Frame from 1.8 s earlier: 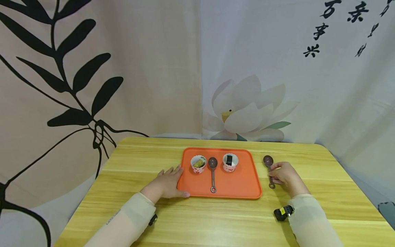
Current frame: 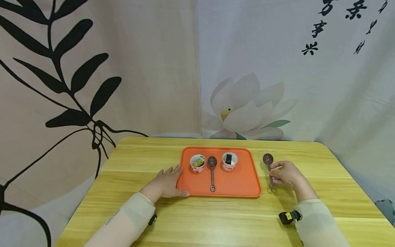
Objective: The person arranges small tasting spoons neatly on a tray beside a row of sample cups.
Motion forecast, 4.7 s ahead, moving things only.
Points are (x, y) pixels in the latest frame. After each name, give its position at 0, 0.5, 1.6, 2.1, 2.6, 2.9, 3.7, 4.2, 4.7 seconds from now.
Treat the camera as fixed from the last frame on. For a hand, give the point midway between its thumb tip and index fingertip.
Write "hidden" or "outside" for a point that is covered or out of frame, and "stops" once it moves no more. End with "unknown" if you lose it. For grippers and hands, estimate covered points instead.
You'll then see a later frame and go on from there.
brown plastic spoon: (270, 169) (268, 169) (258, 168) (253, 169) (250, 171) (249, 172) (246, 172) stops
right hand: (266, 170) (264, 170) (253, 169) (249, 170) (246, 171) (245, 172) (242, 173) stops

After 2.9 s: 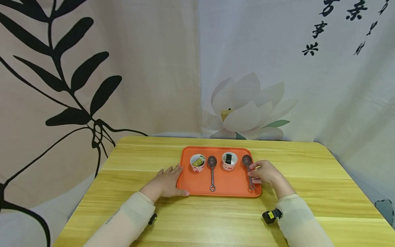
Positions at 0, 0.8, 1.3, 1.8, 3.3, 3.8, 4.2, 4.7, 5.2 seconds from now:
right hand: (245, 172) (242, 173) (242, 174) (242, 174) (244, 173) (247, 173) (250, 174) (253, 173) (259, 169)

